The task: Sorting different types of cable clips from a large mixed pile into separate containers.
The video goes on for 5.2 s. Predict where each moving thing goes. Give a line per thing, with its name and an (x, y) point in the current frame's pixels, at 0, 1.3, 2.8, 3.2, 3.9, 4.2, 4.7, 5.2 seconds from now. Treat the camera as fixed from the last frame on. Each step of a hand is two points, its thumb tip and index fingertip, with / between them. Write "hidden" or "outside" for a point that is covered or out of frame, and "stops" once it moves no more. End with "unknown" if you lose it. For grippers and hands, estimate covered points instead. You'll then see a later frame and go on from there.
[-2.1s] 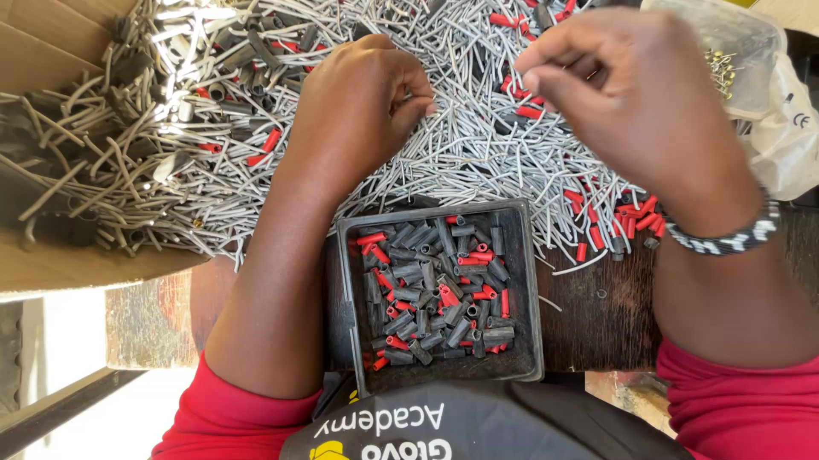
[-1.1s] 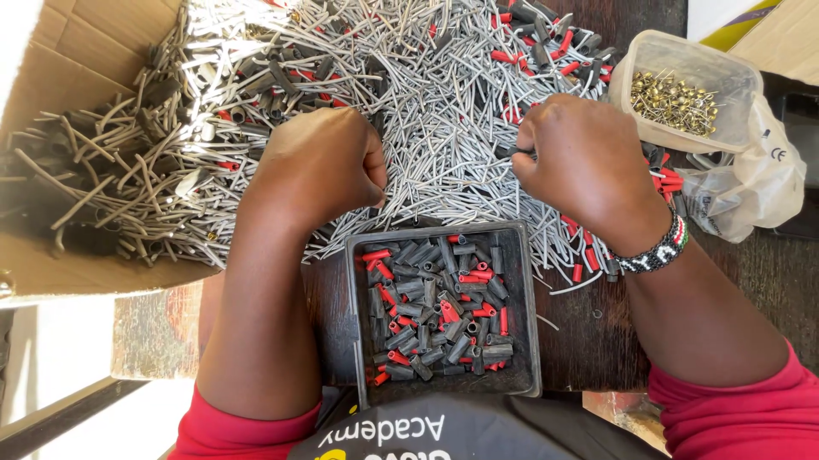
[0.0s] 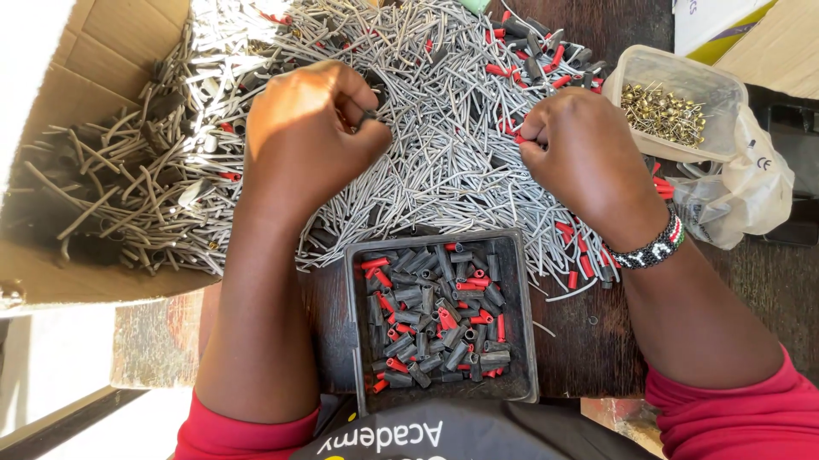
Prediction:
bunch of black and red clips: (527, 138) (559, 122) (516, 154) (516, 154) (458, 174) (458, 174) (501, 137) (474, 128)
small bunch of black clips: hidden hidden hidden hidden (376, 95) (382, 67) (413, 139) (405, 145)
left hand: (372, 131)/(374, 120) (384, 96)/(372, 86) (384, 105)/(365, 88) (391, 107)/(370, 89) (389, 103)/(374, 93) (386, 74)/(380, 67) (417, 103)/(415, 99) (400, 170)/(410, 137)
right hand: (545, 143)/(543, 159) (534, 92)/(528, 91) (491, 124)/(478, 133) (490, 127)/(478, 132) (455, 184)/(454, 182) (449, 189)/(450, 179) (466, 146)/(464, 145) (481, 125)/(470, 131)

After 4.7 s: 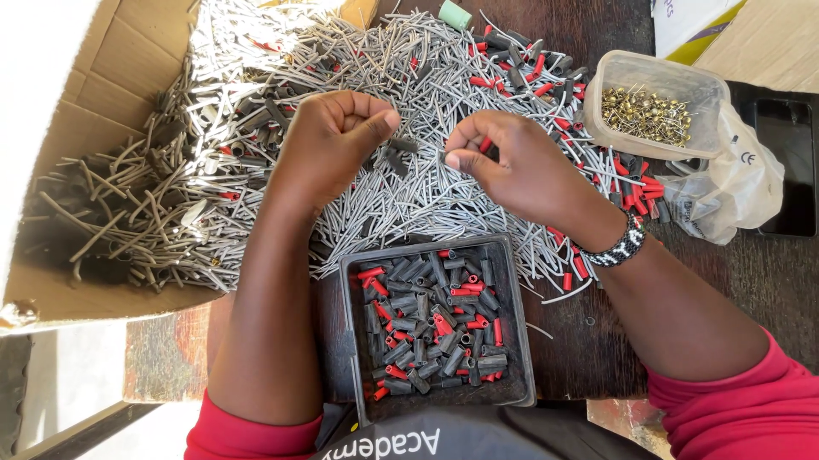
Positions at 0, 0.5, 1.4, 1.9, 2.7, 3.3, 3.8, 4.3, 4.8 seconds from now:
bunch of black and red clips: (484, 146) (456, 139) (439, 249) hidden hidden hidden hidden hidden hidden
small bunch of black clips: (399, 152) (392, 158) (395, 153) (414, 238) hidden hidden hidden hidden hidden
handful of black and red clips: hidden hidden hidden hidden hidden (363, 150) (364, 153) (441, 151) (457, 149)
left hand: (400, 118)/(399, 114) (388, 182)/(397, 150) (414, 169)/(411, 164) (447, 305)/(473, 285) (452, 333)/(517, 264) (370, 168)/(370, 138) (360, 169)/(364, 146) (435, 175)/(438, 136) (386, 182)/(384, 170)
right hand: (451, 156)/(449, 155) (463, 135)/(453, 141) (450, 251)/(418, 249) (631, 51)/(598, 69) (546, 132)/(531, 127) (479, 136)/(466, 132) (446, 164)/(445, 166) (440, 149)/(437, 141) (461, 142)/(438, 131)

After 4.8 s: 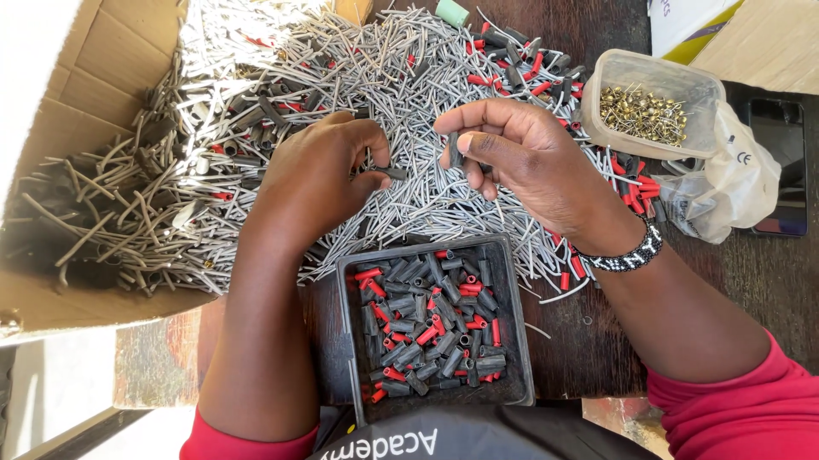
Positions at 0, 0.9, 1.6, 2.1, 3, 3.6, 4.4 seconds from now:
handful of black and red clips: (456, 149) (451, 153) (460, 150) (463, 164) (462, 186) (435, 173) (460, 185)
left hand: (382, 183)/(381, 170) (295, 111)/(240, 119) (270, 119)/(268, 106) (457, 160)/(459, 132) (300, 127)/(304, 110) (424, 177)/(436, 153) (348, 158)/(339, 164)
right hand: (460, 142)/(436, 131) (454, 153)/(441, 146) (454, 154)/(443, 144) (473, 109)/(433, 139) (450, 162)/(432, 178) (458, 153)/(432, 138) (457, 155)/(436, 163)

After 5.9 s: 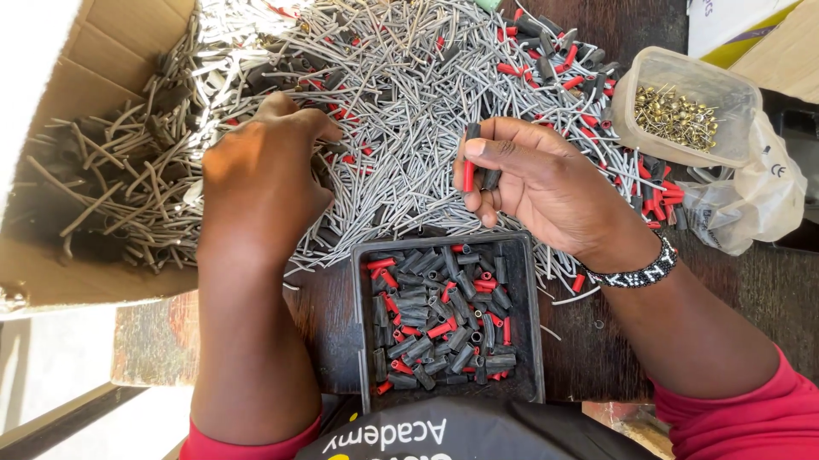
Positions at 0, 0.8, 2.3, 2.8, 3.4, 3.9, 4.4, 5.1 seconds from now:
handful of black and red clips: (477, 164) (480, 164) (495, 155) (481, 197) (478, 167) (491, 154) (499, 160) hidden
black tube clip: hidden hidden (456, 215) (450, 214) (465, 161) hidden hidden hidden
left hand: (298, 187)/(334, 144) (352, 91)/(358, 81) (375, 100)/(387, 59) (356, 145)/(341, 143) (361, 128)/(363, 133) (480, 150)/(464, 147) (446, 127)/(437, 132) (435, 152)/(436, 146)
right hand: (468, 150)/(470, 159) (471, 148)/(465, 157) (488, 162)/(476, 150) (444, 217)/(459, 209) (468, 157)/(463, 162) (496, 130)/(459, 128) (503, 152)/(475, 139) (548, 196)/(506, 186)

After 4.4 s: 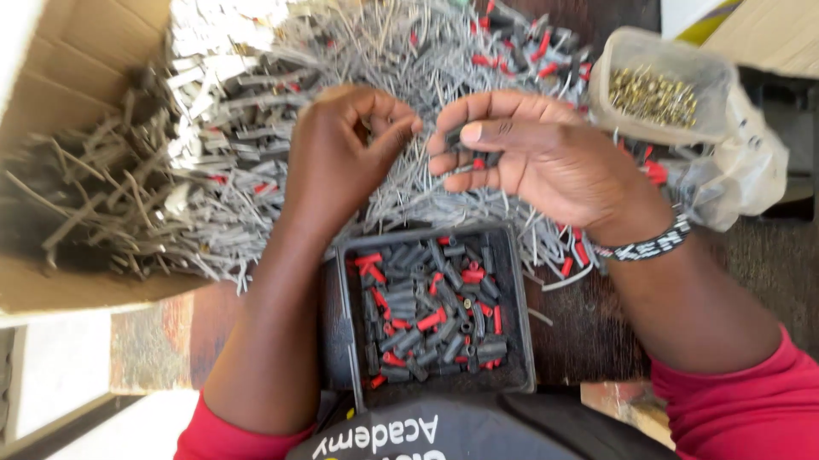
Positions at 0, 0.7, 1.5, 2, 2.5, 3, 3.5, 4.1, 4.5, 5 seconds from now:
handful of dark grey and red clips: hidden hidden hidden hidden hidden (578, 135) (579, 136) (660, 162) (660, 178) (647, 179)
left hand: (417, 119)/(409, 124) (412, 146)/(412, 139) (444, 165)/(436, 145) stops
right hand: (470, 138)/(444, 128) (513, 178)/(475, 172) (556, 221)/(569, 229) (698, 136)/(711, 124) (596, 138)/(590, 133) (584, 140)/(573, 121) (584, 140)/(577, 128) (630, 171)/(628, 178) (627, 196)/(627, 192) (602, 178)/(597, 183)

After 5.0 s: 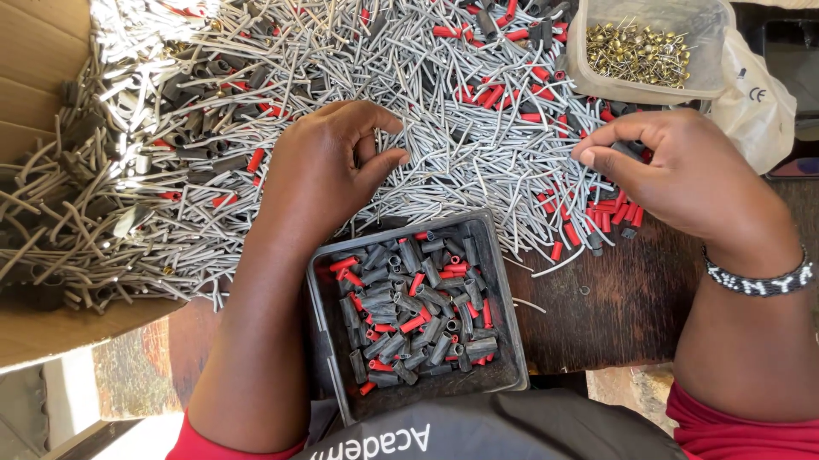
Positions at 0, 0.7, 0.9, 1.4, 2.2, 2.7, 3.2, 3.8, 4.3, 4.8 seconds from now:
handful of dark grey and red clips: (633, 151) (615, 156) (645, 141) (647, 224) (626, 238) (629, 231) (672, 234) (684, 232) (663, 224) (641, 216)
right hand: (584, 154)/(581, 159) (577, 160)/(584, 155) (582, 149)/(584, 139) (624, 176)/(633, 186) (583, 226)/(596, 216) (597, 222)/(597, 227) (680, 209)/(660, 194) (645, 207)/(675, 203) (610, 199)/(642, 195) (615, 208)/(641, 202)

